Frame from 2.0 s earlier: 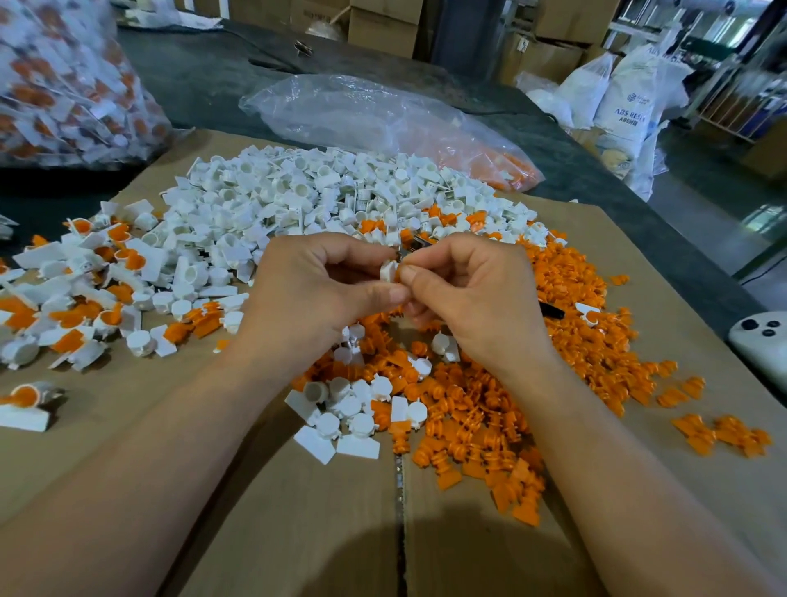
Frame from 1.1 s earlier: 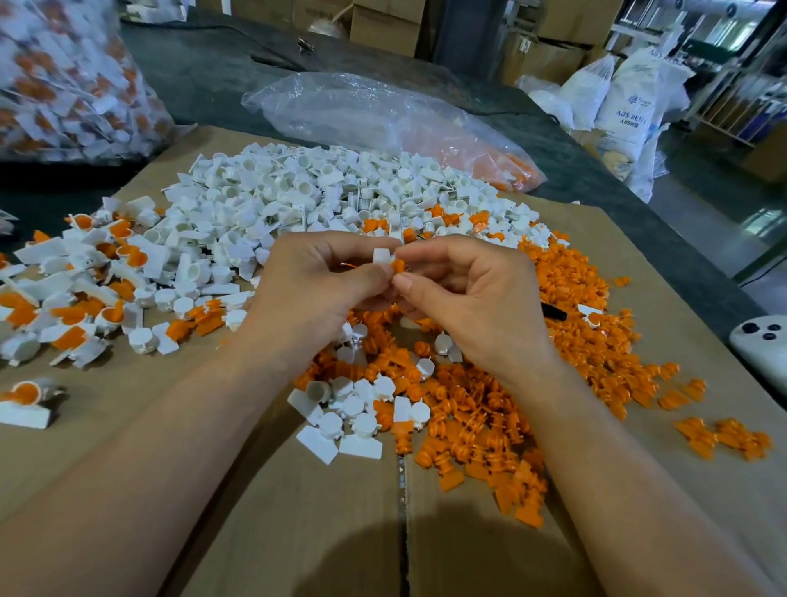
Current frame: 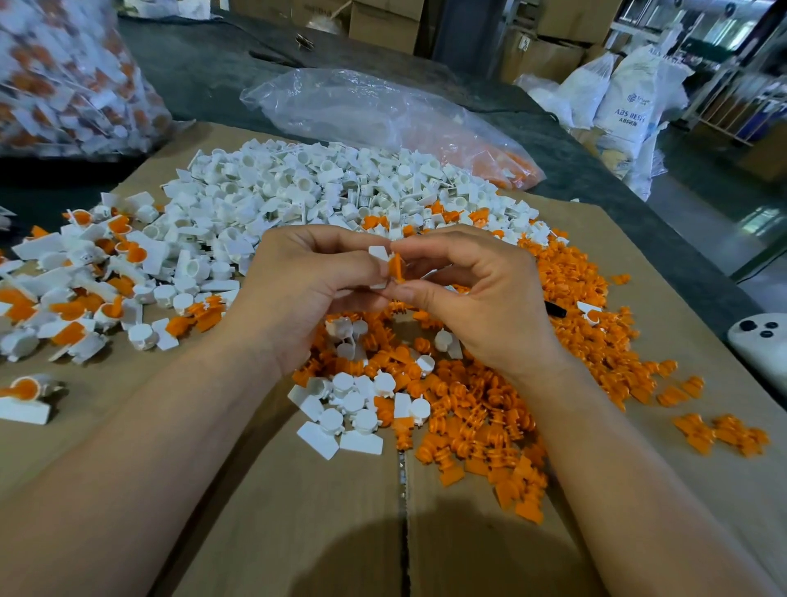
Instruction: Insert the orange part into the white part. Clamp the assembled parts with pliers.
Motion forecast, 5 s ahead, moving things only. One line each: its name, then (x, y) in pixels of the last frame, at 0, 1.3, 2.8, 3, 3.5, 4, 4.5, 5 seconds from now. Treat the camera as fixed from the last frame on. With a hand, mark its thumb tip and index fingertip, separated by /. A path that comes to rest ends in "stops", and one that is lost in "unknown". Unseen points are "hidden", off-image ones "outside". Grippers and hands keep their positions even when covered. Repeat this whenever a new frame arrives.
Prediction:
pliers with a cloth-wrapped handle: hidden hidden (452, 283) (454, 284) (457, 277) (498, 219) (448, 233) (416, 249)
white plastic part: (380, 257) (383, 255) (371, 255) (373, 256) (368, 252) (352, 225) (346, 209) (337, 202)
orange plastic part: (396, 266) (399, 266) (386, 256) (388, 257) (383, 252) (367, 224) (364, 208) (356, 200)
left hand: (391, 275)/(401, 260) (393, 271)/(381, 255) (381, 261)/(367, 249) (383, 263)/(368, 250) (382, 259)/(363, 244) (365, 232)/(343, 219) (362, 218)/(342, 203) (355, 205)/(334, 194)
right hand: (388, 284)/(391, 223) (384, 283)/(398, 230) (438, 315)/(472, 260) (433, 319)/(472, 264) (453, 292)/(473, 272) (497, 252)/(481, 230) (430, 252)/(446, 236) (411, 273)/(419, 240)

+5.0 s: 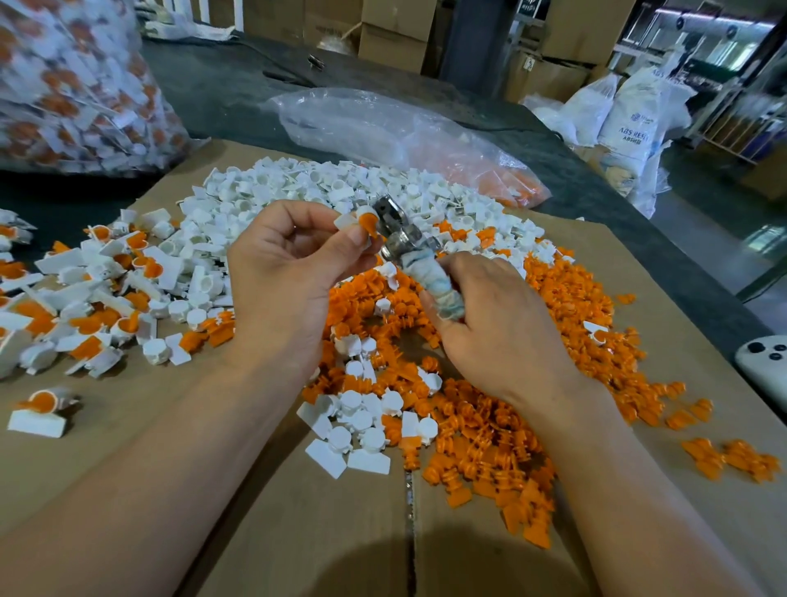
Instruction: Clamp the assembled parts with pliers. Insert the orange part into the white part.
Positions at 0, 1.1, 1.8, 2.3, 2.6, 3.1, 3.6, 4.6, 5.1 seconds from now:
pliers with a cloth-wrapped handle: (424, 268) (419, 278) (414, 282) (457, 260) (478, 268) (474, 292) (471, 296) (468, 301) (467, 303)
white plastic part: (349, 224) (348, 233) (346, 238) (356, 245) (355, 248) hidden hidden hidden hidden
orange plastic part: (368, 223) (364, 234) (361, 238) (365, 237) (360, 236) hidden hidden hidden hidden
left hand: (367, 228)/(346, 216) (367, 235)/(347, 230) (365, 241)/(347, 232) (366, 245)/(348, 238) (346, 241)/(342, 245) unknown
right hand: (419, 292)/(427, 259) (410, 310)/(424, 300) (412, 319)/(421, 298) (423, 283)/(460, 275) (447, 291)/(492, 275) (441, 316)/(484, 268) (438, 318)/(480, 269) (433, 318)/(479, 274) (446, 279)/(453, 263)

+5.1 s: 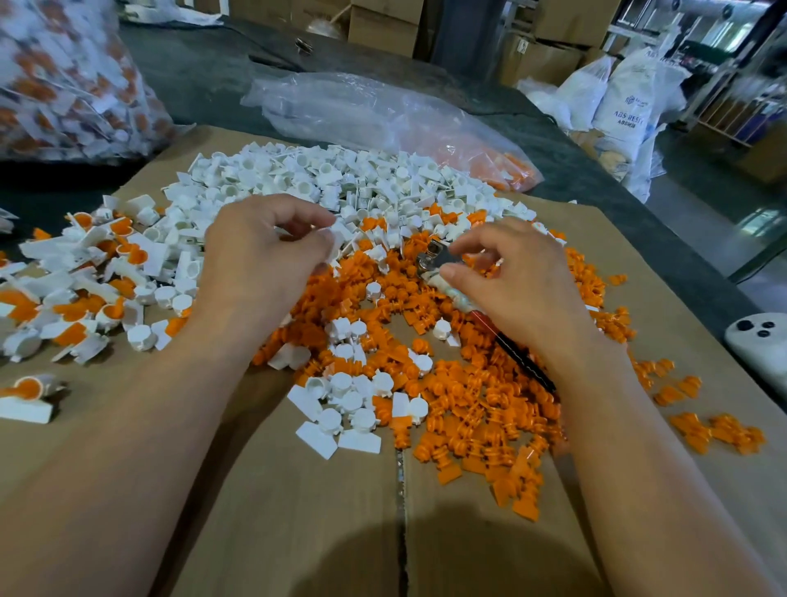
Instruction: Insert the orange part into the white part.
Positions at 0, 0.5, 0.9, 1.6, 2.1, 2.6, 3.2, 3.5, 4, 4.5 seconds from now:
pliers with a cloth-wrapped handle: (455, 281) (440, 257) (440, 257) (440, 257) hidden hidden hidden hidden hidden hidden
white plastic part: (334, 239) (371, 253) (376, 257) (373, 250) (391, 263) (392, 271) (395, 269) (398, 269) (398, 279) (383, 255)
orange plastic part: hidden hidden hidden (429, 290) (418, 247) (406, 261) (404, 264) (411, 267) (409, 273) (401, 264)
left hand: (332, 222)/(342, 213) (381, 270)/(379, 235) (383, 268)/(389, 238) (367, 253)/(385, 226) (390, 273)/(403, 248) (395, 277)/(404, 252) (396, 276)/(402, 256) (398, 277)/(405, 254) (399, 280)/(410, 266) (392, 257)/(412, 241)
right hand: (436, 260)/(443, 244) (416, 325)/(407, 307) (418, 321)/(409, 313) (418, 291)/(410, 277) (422, 241)/(425, 239) (405, 256)/(410, 257) (404, 261)/(402, 260) (410, 258)/(410, 277) (408, 267)/(416, 291) (391, 269)/(400, 284)

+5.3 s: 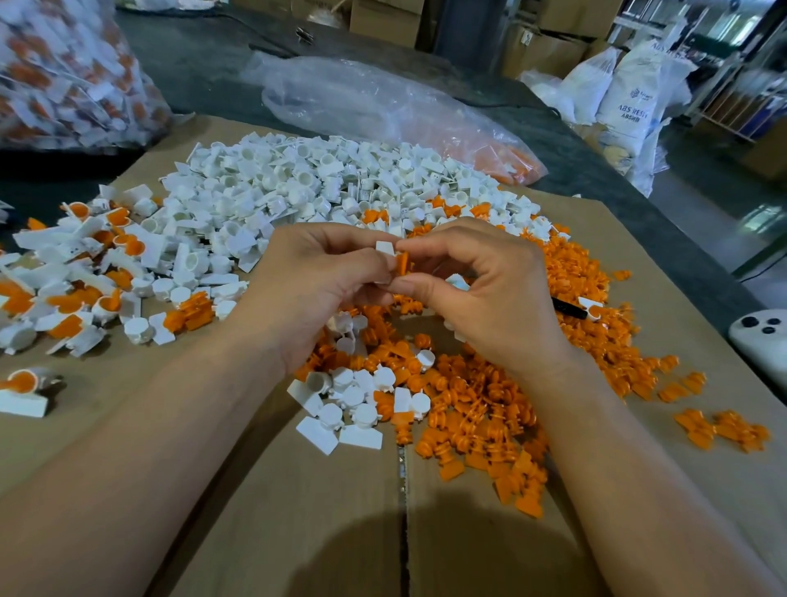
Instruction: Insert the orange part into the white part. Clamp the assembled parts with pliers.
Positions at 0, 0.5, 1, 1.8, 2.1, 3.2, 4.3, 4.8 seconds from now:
white plastic part: (386, 252) (379, 250) (380, 251) (385, 249) (387, 249) (389, 246) (368, 238) (366, 237)
orange plastic part: (402, 262) (396, 257) (398, 257) (404, 258) (405, 259) (405, 258) (381, 237) (381, 237)
left hand: (394, 268)/(407, 257) (389, 266)/(398, 259) (391, 265)/(394, 256) (396, 262)/(408, 251) (398, 266)/(406, 243) (403, 260)/(398, 212) (379, 243)/(372, 200) (376, 240)/(371, 202)
right hand: (391, 274)/(392, 238) (397, 271)/(400, 207) (389, 278)/(396, 208) (395, 269)/(410, 202) (393, 272)/(405, 202) (396, 271)/(410, 198) (459, 315)/(487, 264) (474, 298)/(485, 262)

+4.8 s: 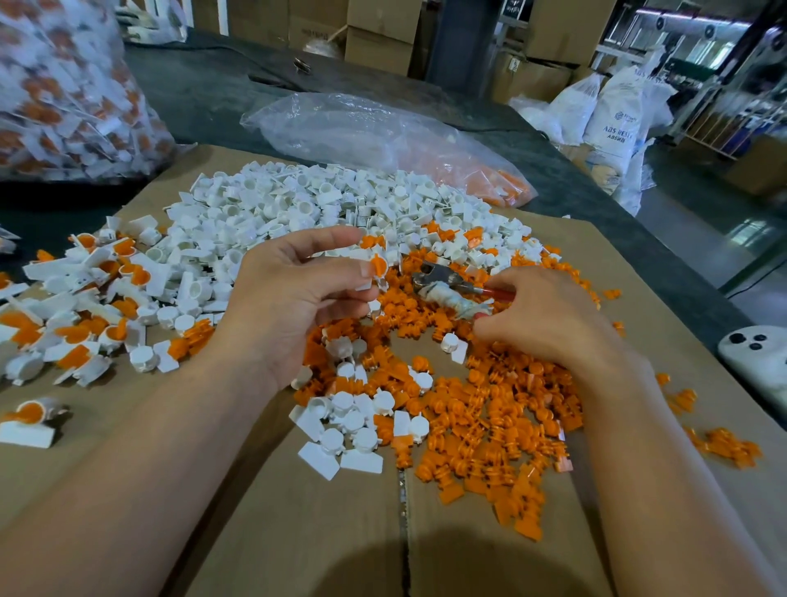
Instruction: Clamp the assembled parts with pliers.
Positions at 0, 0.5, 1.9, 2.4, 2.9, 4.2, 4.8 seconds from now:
pliers with a cloth-wrapped handle: (460, 295) (489, 227) (409, 275) (405, 279) (399, 282) (458, 276) (453, 292)
white plastic part: (365, 266) (349, 250) (338, 237) (335, 242) (334, 246) (373, 269) (372, 269)
orange plastic part: (379, 266) (365, 251) (354, 237) (350, 243) (348, 247) (385, 271) (385, 268)
left hand: (374, 269)/(370, 233) (366, 259)/(357, 215) (354, 243)/(338, 202) (349, 247)/(332, 208) (351, 248)/(329, 207) (371, 265)/(374, 245) (368, 265)/(371, 248)
right hand: (469, 321)/(479, 285) (480, 256)/(486, 240) (399, 307)/(415, 291) (396, 315)/(410, 298) (403, 320)/(414, 302) (435, 300)/(474, 269) (424, 315)/(466, 262)

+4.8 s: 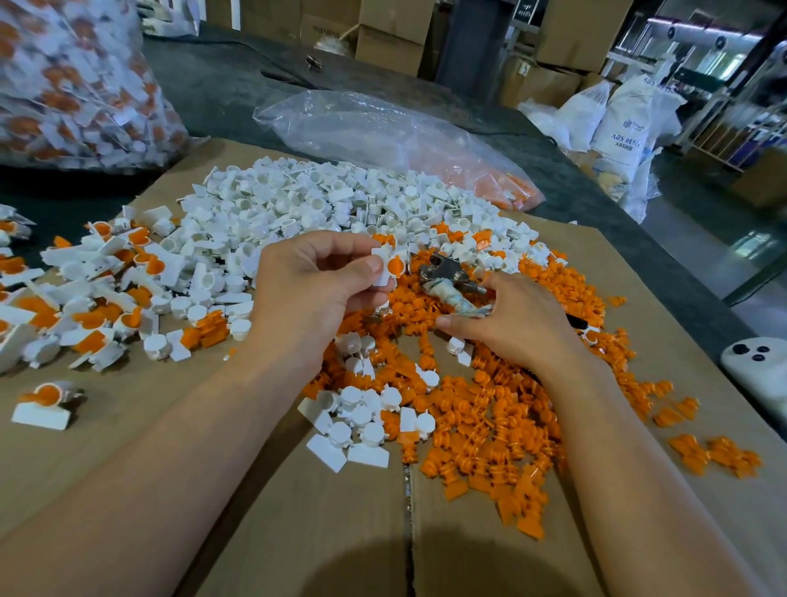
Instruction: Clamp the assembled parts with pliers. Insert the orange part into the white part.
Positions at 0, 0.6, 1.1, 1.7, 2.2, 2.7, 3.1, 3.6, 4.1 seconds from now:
white plastic part: (382, 266) (371, 246) (273, 240) (152, 233) stops
orange plastic part: (396, 266) (377, 236) (271, 236) (139, 235) stops
white plastic part: hidden hidden hidden hidden hidden hidden hidden (324, 243) (362, 256)
left hand: (379, 261)/(384, 246) (357, 248)/(359, 245) unknown
right hand: (431, 314)/(473, 263) (429, 318)/(472, 265) (430, 317)/(472, 262) (430, 318)/(473, 262) (428, 319)/(471, 267) (428, 317)/(471, 267) (438, 298)/(469, 270) (399, 309)/(391, 289) (382, 325)/(382, 294)

